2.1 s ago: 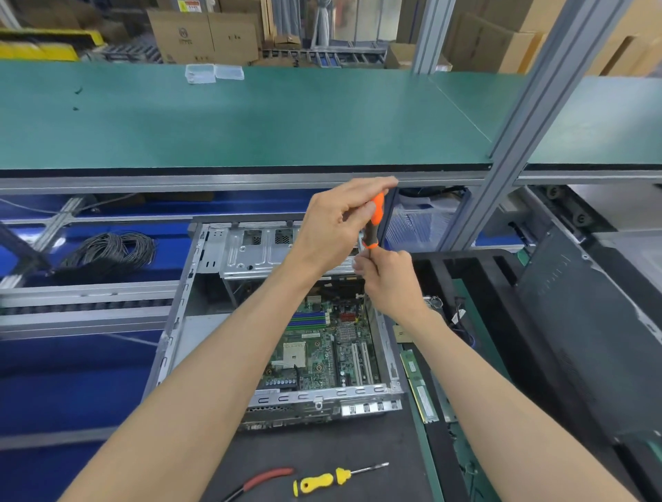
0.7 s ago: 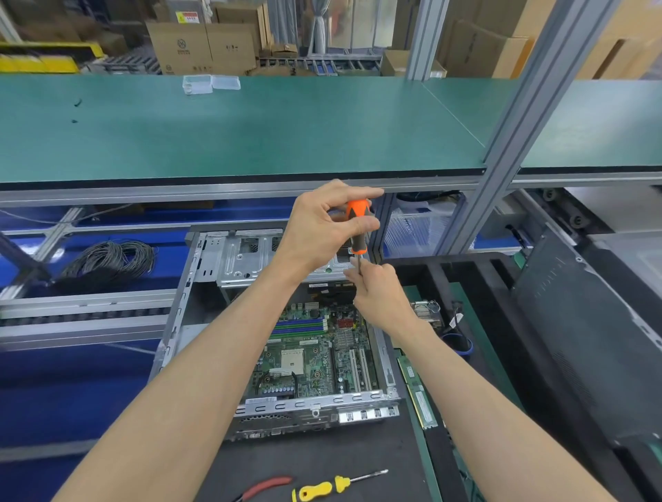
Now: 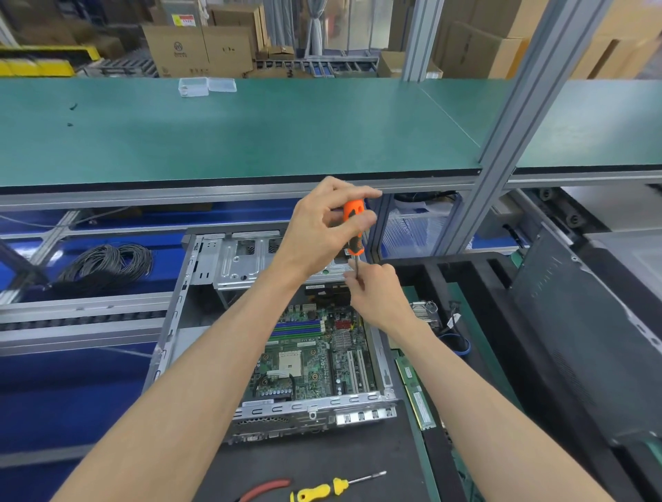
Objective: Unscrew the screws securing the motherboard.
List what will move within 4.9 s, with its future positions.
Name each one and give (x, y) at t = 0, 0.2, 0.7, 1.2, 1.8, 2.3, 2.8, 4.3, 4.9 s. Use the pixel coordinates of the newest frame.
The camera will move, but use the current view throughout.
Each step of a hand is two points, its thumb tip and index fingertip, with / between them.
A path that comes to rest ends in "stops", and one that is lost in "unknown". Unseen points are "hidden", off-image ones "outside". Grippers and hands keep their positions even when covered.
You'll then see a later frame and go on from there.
left hand: (369, 213)/(377, 192) (369, 219)/(377, 193) (382, 223)/(383, 188) (374, 221)/(365, 178) (353, 220)/(366, 187) (350, 217)/(362, 185) (350, 219)/(364, 185) (370, 213)/(353, 210) (372, 219)/(367, 198)
right hand: (349, 274)/(351, 279) (350, 273)/(359, 284) (348, 275)/(356, 280) (356, 275)/(355, 273) (354, 275)/(354, 274) (357, 279)/(354, 274) (355, 278)/(354, 273) (332, 255)/(348, 247) (332, 254)/(347, 242)

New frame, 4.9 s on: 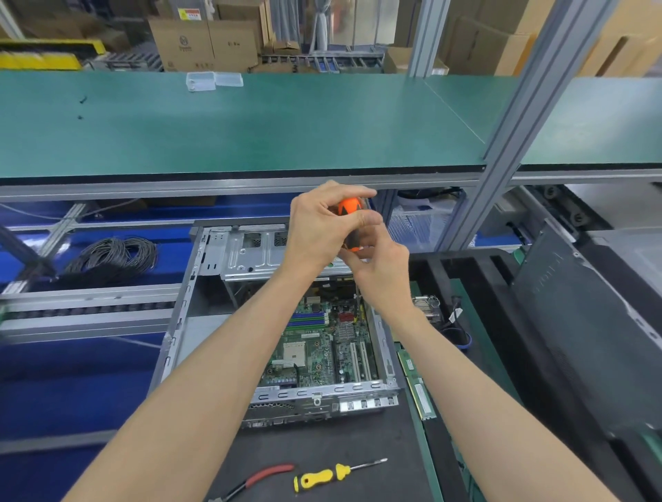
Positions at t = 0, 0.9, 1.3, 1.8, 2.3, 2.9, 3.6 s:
orange and gray long screwdriver: (354, 246) (358, 237) (359, 235) (358, 235) (357, 242) (362, 232) (357, 231)
left hand: (378, 212)/(373, 191) (364, 211)/(369, 187) (351, 209)/(369, 185) (348, 204)/(368, 186) (370, 199)/(375, 184) (339, 329)/(337, 310) (323, 321)/(322, 322)
right hand: (338, 246)/(353, 235) (344, 240)/(351, 232) (359, 238)/(348, 231) (356, 237)/(349, 230) (350, 261)/(356, 271) (352, 252)/(354, 265) (346, 252)/(350, 264)

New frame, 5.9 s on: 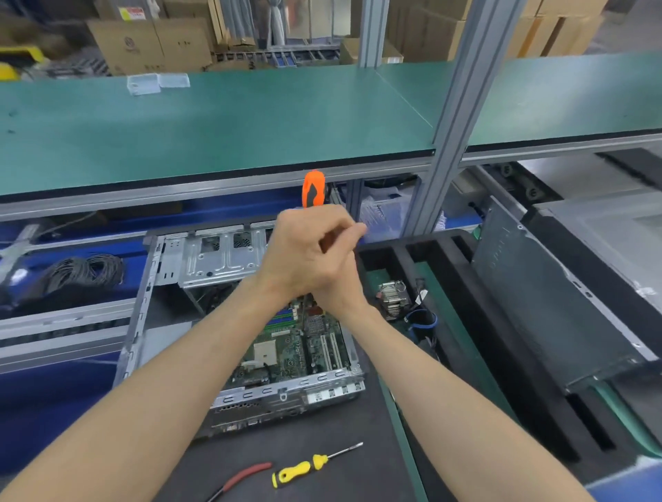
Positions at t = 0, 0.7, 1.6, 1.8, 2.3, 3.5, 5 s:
orange and gray long screwdriver: (313, 201) (228, 225) (156, 297) (159, 312) (157, 320) (156, 330) (159, 333)
left hand: (358, 218)/(350, 236) (247, 311)/(245, 315) (209, 349)/(184, 323) (210, 354)/(184, 326) (209, 362)/(187, 352) (209, 365)/(204, 358) (205, 369)/(202, 359)
right hand: (309, 258)/(309, 255) (214, 255)/(220, 239) (128, 275)/(100, 232) (133, 294)/(105, 249) (128, 300)/(102, 257) (118, 312)/(127, 300) (123, 330)/(117, 317)

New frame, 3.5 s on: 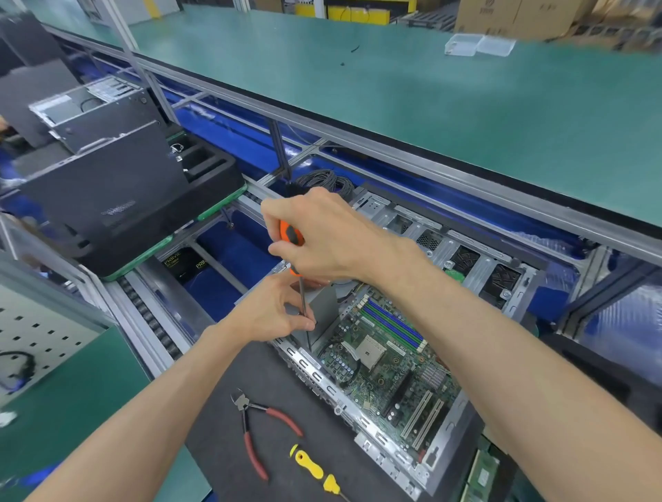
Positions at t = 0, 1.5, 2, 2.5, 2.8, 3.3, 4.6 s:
left hand: (315, 323)/(316, 316) (311, 324)/(314, 315) (311, 324)/(314, 308) (311, 326)/(313, 317) (311, 326)/(318, 298) (311, 327)/(315, 313) (310, 325)/(314, 311)
right hand: (275, 240)/(285, 236) (266, 256)/(272, 243) (257, 245)/(278, 233) (280, 248)/(268, 241) (256, 237)/(278, 226) (277, 249)/(260, 241) (255, 248)/(271, 233)

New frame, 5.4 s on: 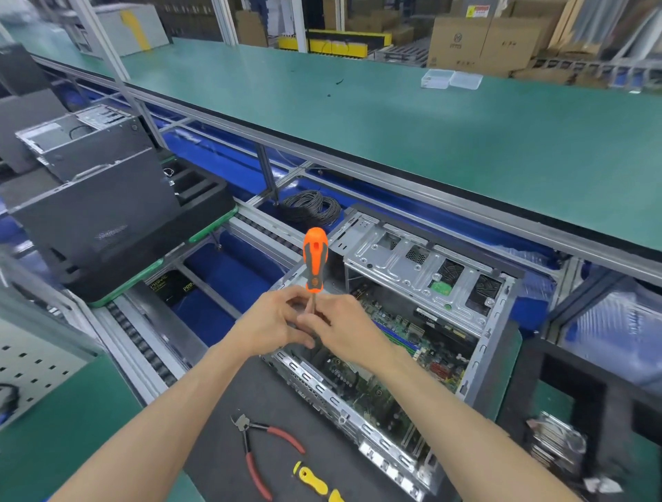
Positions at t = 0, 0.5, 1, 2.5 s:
orange and gray long screwdriver: (314, 288) (351, 268) (393, 206) (426, 208)
left hand: (314, 345)/(318, 325) (310, 324)/(314, 324) (351, 340)/(344, 321) (390, 330)/(384, 331)
right hand: (301, 314)/(307, 326) (328, 300)/(332, 321) (368, 249)/(367, 271) (402, 255)/(412, 287)

